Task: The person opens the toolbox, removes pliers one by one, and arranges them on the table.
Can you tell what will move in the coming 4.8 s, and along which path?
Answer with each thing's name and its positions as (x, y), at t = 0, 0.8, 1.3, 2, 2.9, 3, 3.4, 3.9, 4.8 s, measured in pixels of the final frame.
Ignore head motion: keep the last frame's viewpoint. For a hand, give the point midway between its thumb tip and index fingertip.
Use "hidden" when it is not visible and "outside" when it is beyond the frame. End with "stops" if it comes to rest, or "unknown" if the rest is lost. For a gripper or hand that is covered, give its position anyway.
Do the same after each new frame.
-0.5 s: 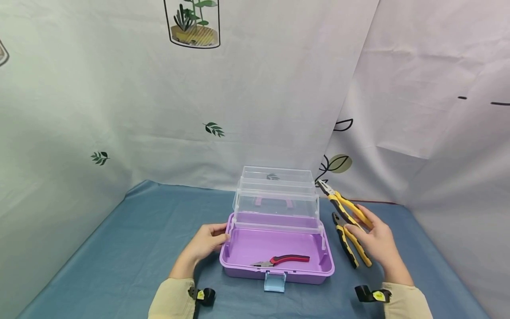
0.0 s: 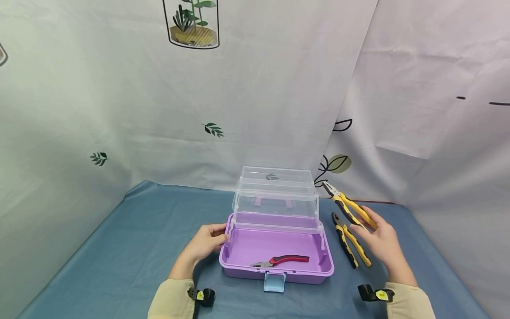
yellow and black pliers: (347, 206) (355, 209) (359, 209) (364, 212) (369, 218) (369, 218) (371, 221) (370, 224) (370, 228)
right hand: (356, 216) (364, 219) (368, 221) (374, 224) (378, 231) (379, 231) (381, 233) (381, 237) (380, 239)

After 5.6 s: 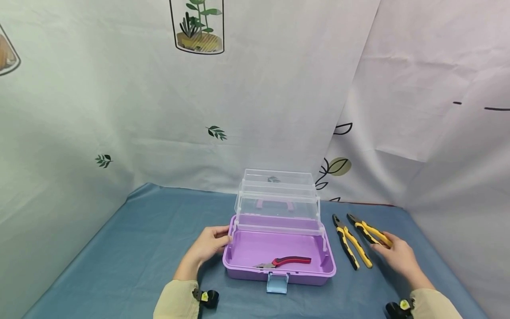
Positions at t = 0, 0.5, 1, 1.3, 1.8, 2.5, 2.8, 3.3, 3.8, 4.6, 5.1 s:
right hand: (378, 241) (377, 243) (375, 248) (374, 249) (372, 251) (374, 250) (375, 251) (374, 248) (369, 242) (362, 238) (355, 237)

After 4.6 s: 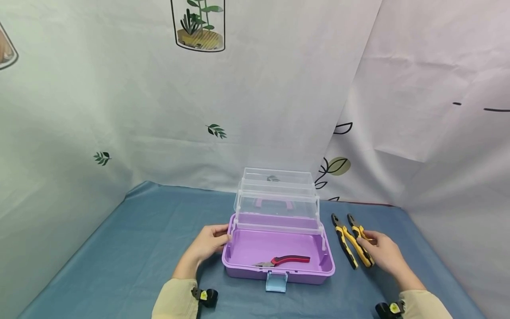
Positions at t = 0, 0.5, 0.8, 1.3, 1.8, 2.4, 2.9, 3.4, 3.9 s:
right hand: (361, 238) (354, 236) (351, 236) (345, 237) (340, 236) (332, 237) (322, 238) (314, 242) (307, 245)

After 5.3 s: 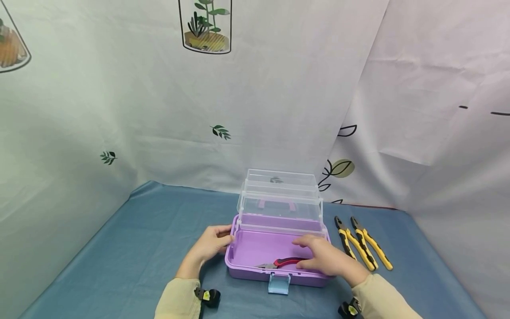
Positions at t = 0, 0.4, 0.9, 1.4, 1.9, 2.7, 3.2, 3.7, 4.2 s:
right hand: (292, 256) (291, 259) (291, 266) (291, 270) (290, 266) (293, 269) (292, 267) (290, 264) (289, 262)

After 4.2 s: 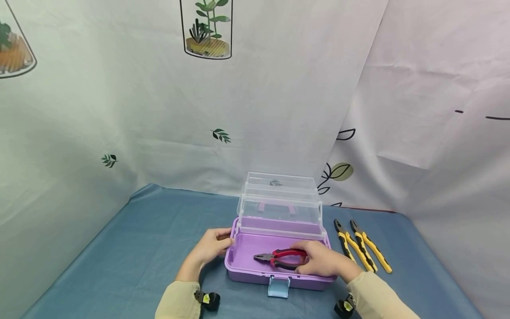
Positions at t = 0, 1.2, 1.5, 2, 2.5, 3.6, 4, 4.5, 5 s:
red and black pliers: (281, 259) (286, 248) (286, 247) (291, 241) (309, 227) (339, 216) (343, 216) (350, 214) (362, 214)
right hand: (289, 265) (295, 256) (295, 255) (301, 249) (318, 237) (348, 226) (353, 225) (361, 224) (372, 225)

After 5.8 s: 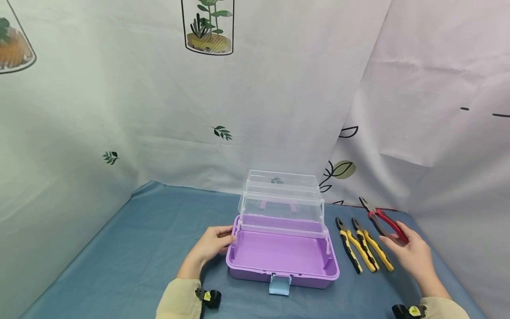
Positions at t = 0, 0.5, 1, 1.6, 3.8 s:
red and black pliers: (380, 220) (389, 221) (394, 225) (391, 231) (386, 241)
right hand: (391, 232) (400, 232) (406, 236) (401, 241) (387, 247)

